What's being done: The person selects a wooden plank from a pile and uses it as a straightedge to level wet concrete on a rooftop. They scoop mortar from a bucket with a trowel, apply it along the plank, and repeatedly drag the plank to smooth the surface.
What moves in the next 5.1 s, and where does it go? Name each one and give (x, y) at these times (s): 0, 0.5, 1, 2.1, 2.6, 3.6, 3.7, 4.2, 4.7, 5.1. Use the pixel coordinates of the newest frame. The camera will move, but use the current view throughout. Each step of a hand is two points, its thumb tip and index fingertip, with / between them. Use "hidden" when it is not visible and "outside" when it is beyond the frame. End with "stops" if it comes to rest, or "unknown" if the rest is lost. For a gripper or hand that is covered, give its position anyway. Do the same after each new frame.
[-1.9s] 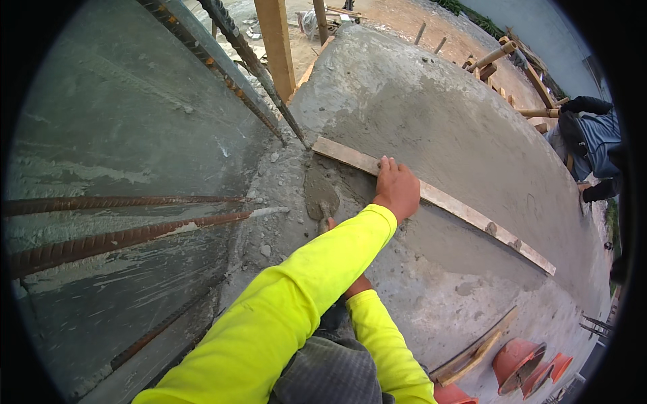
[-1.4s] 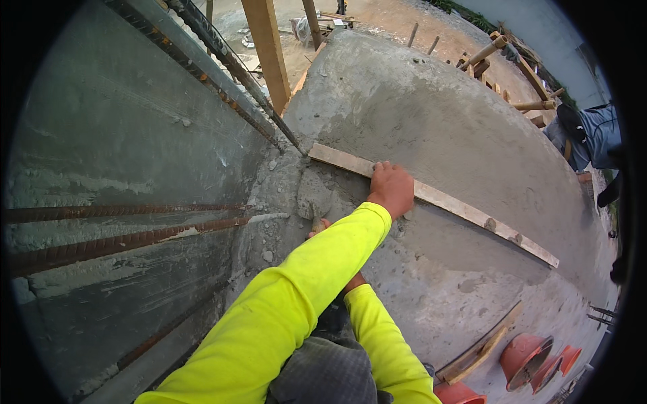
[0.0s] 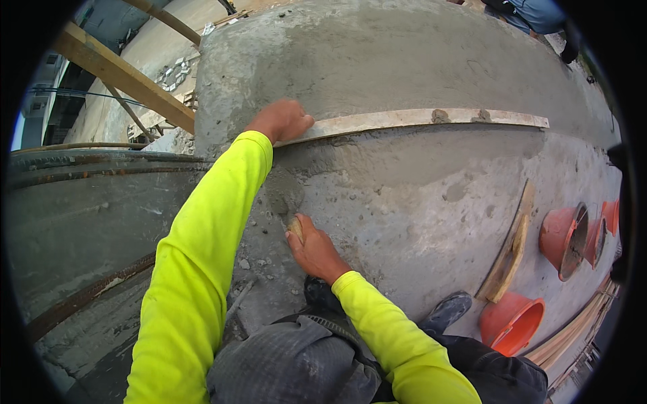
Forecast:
metal trowel with wooden handle: (288, 214) (281, 206) (320, 233) (320, 233) (314, 233) (338, 187) (357, 180) (292, 213) (330, 245) (330, 245)
wooden hand float: (511, 245) (511, 245) (511, 245) (511, 245) (511, 245) (511, 245) (511, 245) (511, 245) (515, 234) (486, 225)
left hand: (308, 118)/(295, 122) (309, 116)/(295, 121) (296, 112)/(280, 119) (306, 117)/(297, 122) (308, 110)/(303, 121) (307, 116)/(293, 120) stops
right hand: (294, 229)/(304, 210) (271, 223)/(286, 209) (435, 253)/(431, 252) (352, 205)/(340, 183) (339, 259)/(339, 238) (341, 207)/(348, 194) (360, 205)/(367, 189) (293, 230)/(303, 217) (499, 232)/(520, 225) (488, 244)/(496, 236)

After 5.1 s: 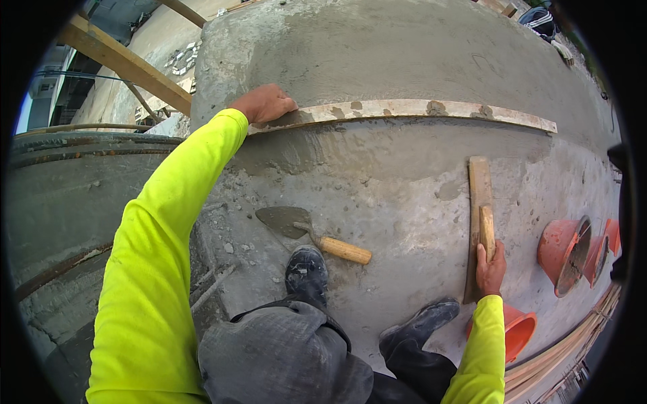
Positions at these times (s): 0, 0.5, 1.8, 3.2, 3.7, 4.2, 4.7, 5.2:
wooden hand float: (482, 228) (329, 190) (313, 151) (309, 129) (451, 144) (380, 166) (377, 189) (327, 147)
right hand: (482, 249)/(492, 241) (339, 209)/(339, 195) (313, 180)/(306, 161) (299, 159)/(297, 149) (469, 168)/(462, 144) (396, 200)/(385, 174) (407, 214)/(396, 188) (328, 180)/(318, 161)

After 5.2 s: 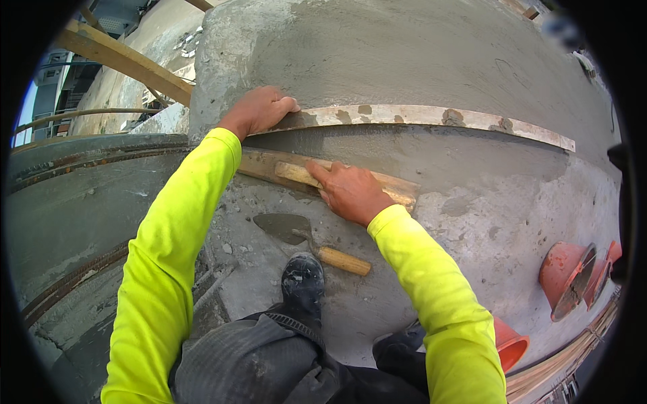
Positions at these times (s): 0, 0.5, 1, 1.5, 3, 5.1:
wooden hand float: (323, 178) (484, 186) (385, 145) (518, 158) (430, 152) (536, 218)
left hand: (294, 104)/(286, 109) (291, 104)/(285, 109) (290, 106)/(286, 112) (289, 108)/(288, 113) (291, 108)/(292, 112) (281, 115)/(280, 114)
right hand: (331, 187)/(320, 165) (495, 207)/(496, 177) (391, 156)/(383, 132) (531, 174)/(527, 150) (449, 164)/(438, 139) (536, 218)/(543, 216)

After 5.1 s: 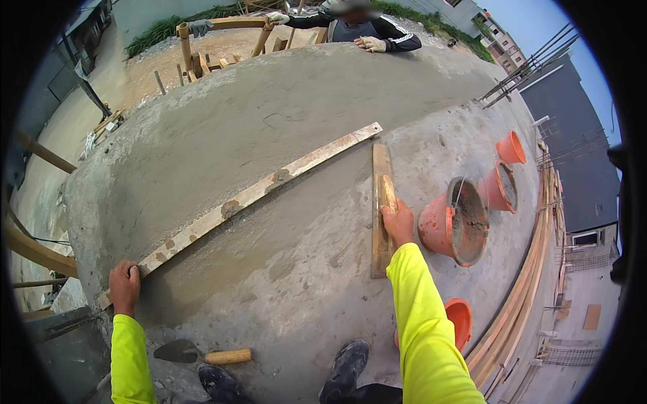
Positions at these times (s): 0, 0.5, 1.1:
wooden hand float: (384, 208) (300, 268) (255, 240)
right hand: (382, 208)/(391, 199) (301, 284)/(307, 259) (280, 244)/(262, 227)

